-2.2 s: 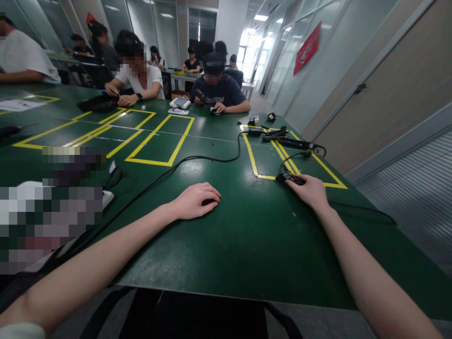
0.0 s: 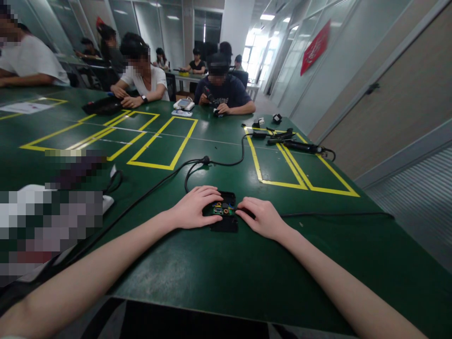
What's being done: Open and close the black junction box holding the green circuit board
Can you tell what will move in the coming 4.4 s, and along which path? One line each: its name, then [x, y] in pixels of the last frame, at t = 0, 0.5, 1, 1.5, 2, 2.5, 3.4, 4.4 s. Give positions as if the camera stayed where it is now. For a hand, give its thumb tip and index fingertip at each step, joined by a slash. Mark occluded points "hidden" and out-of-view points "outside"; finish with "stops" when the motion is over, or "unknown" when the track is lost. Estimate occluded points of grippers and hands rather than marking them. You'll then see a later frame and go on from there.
green circuit board with black cable: [224, 210] [223, 207] [225, 205] [224, 194] [230, 195] [226, 213] [225, 207] [225, 202]
black junction box base: [224, 225] [224, 225] [224, 225] [224, 225] [224, 225] [224, 225] [224, 214] [224, 207]
left hand: [242, 220]/[246, 204] [227, 207]/[225, 206] [231, 199]/[217, 209] [227, 190]/[211, 203] [228, 192]/[206, 198] [231, 215]/[205, 210] [228, 209]/[220, 214] [228, 205]/[228, 209]
right hand: [258, 210]/[259, 214] [258, 208]/[259, 212] [256, 205]/[263, 217] [267, 199]/[276, 217] [273, 200]/[292, 215] [268, 212]/[291, 223] [268, 210]/[262, 213] [262, 205]/[261, 205]

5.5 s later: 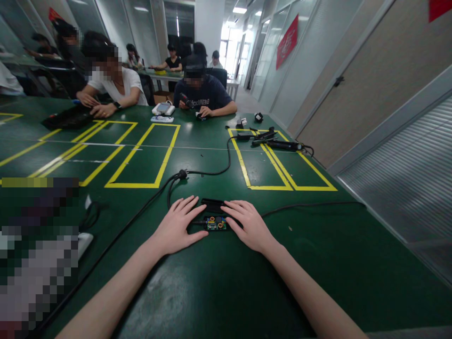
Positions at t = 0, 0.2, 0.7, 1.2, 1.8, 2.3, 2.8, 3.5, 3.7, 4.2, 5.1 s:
black junction box base: [216, 226] [216, 226] [216, 226] [216, 226] [217, 234] [216, 235] [217, 243] [219, 242] [219, 241] [220, 236] [307, 175]
black junction box lid: [213, 205] [213, 209] [218, 213] [217, 216] [217, 226] [216, 227] [218, 235] [219, 236] [219, 234] [221, 230] [313, 182]
left hand: [227, 233]/[228, 206] [227, 234]/[231, 213] [226, 235]/[233, 205] [225, 235]/[231, 209] [225, 235]/[229, 222] [229, 238]/[235, 223] [232, 246]/[237, 229] [237, 242]/[233, 231] [238, 241]/[234, 232] [237, 236]/[236, 226] [232, 229]/[240, 221]
right hand: [248, 219]/[239, 209] [248, 217]/[242, 214] [249, 214]/[247, 203] [249, 217]/[249, 212] [253, 229]/[243, 220] [248, 234]/[242, 223] [239, 245]/[239, 232] [237, 245]/[235, 232] [238, 244]/[236, 229] [242, 240]/[238, 225] [331, 172]/[322, 174]

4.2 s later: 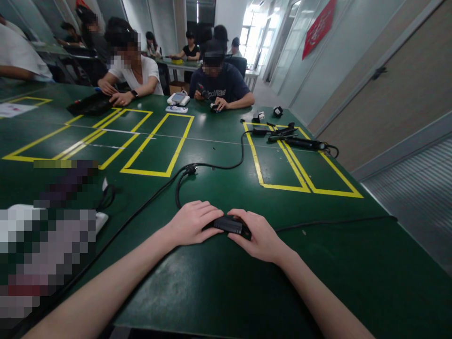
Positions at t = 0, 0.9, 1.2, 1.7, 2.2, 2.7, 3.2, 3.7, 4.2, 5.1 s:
green circuit board with black cable: hidden hidden hidden hidden hidden [319, 198] [312, 197] [326, 201] [320, 195] [223, 235]
black junction box base: [229, 229] [331, 174] [366, 171] [315, 201] [315, 201] [314, 201] [309, 199] [313, 201] [311, 201] [213, 255]
black junction box lid: [229, 222] [336, 182] [374, 171] [316, 195] [319, 194] [321, 192] [321, 192] [320, 191] [320, 189] [220, 221]
left hand: [245, 231]/[244, 220] [240, 223]/[249, 215] [240, 224]/[247, 219] [240, 224]/[247, 220] [240, 225]/[244, 224] [240, 225]/[243, 226] [240, 225]/[242, 227] [239, 225]/[243, 226] [240, 226]/[242, 227] [245, 245]/[239, 230]
right hand: [250, 235]/[246, 219] [358, 173]/[345, 175] [383, 170]/[394, 171] [334, 199]/[339, 194] unknown

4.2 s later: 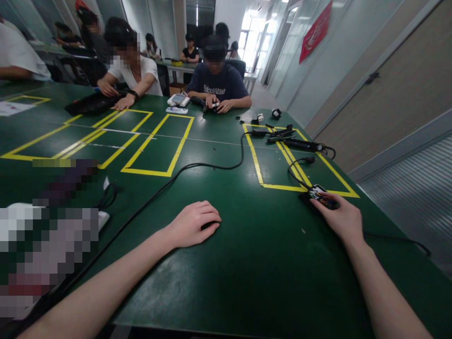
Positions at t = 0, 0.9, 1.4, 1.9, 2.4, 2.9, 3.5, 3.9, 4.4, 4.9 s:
green circuit board with black cable: [319, 195] [224, 234] [225, 229] [227, 225] [224, 221] [227, 223] [225, 235] [223, 225] stops
black junction box base: [309, 201] [216, 252] [224, 244] [224, 244] [224, 244] [224, 244] [224, 244] [224, 244] [224, 244] [223, 230]
black junction box lid: [319, 188] [221, 220] [225, 209] stops
left hand: [240, 225]/[243, 226] [245, 244]/[240, 229] [243, 239]/[244, 220] [243, 236]/[246, 218] [239, 225]/[244, 216] [236, 218]/[236, 220] [234, 230]/[238, 230] [233, 222]/[236, 223] [234, 220]/[233, 223] [237, 221]/[233, 223]
right hand: [331, 197]/[338, 196] [244, 239]/[237, 230] [245, 235]/[241, 223] [248, 228]/[245, 213] [252, 222]/[245, 209] [261, 215]/[266, 227] [255, 228]/[256, 235] [254, 223]/[256, 226] [254, 224]/[255, 229] [254, 225]/[260, 233]

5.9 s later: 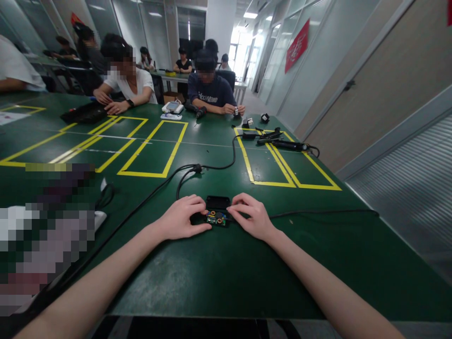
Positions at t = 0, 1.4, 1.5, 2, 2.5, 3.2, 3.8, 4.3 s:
black junction box lid: [218, 202] [216, 217] [216, 218] [216, 219] [216, 216] [217, 218] stops
left hand: [232, 226]/[226, 220] [233, 228]/[238, 217] [234, 228]/[239, 215] [234, 228]/[238, 217] [237, 224]/[237, 213] [239, 225]/[243, 214] [239, 226]/[245, 213] [240, 224]/[246, 212]
right hand: [251, 210]/[248, 213] [247, 224]/[248, 221] [247, 226]/[247, 221] [246, 228]/[246, 223] [242, 227]/[237, 212] [244, 225]/[238, 215] [244, 225]/[240, 215] [244, 225]/[242, 214]

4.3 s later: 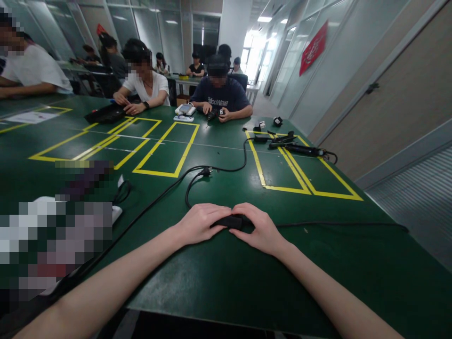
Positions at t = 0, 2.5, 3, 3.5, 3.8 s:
black junction box base: [230, 226] hidden hidden [327, 199] [324, 195]
black junction box lid: [230, 220] hidden hidden [337, 194] [335, 191]
left hand: [249, 226]/[256, 215] [240, 214]/[246, 213] [240, 214]/[245, 214] [240, 213]/[246, 212] [240, 213]/[246, 210]

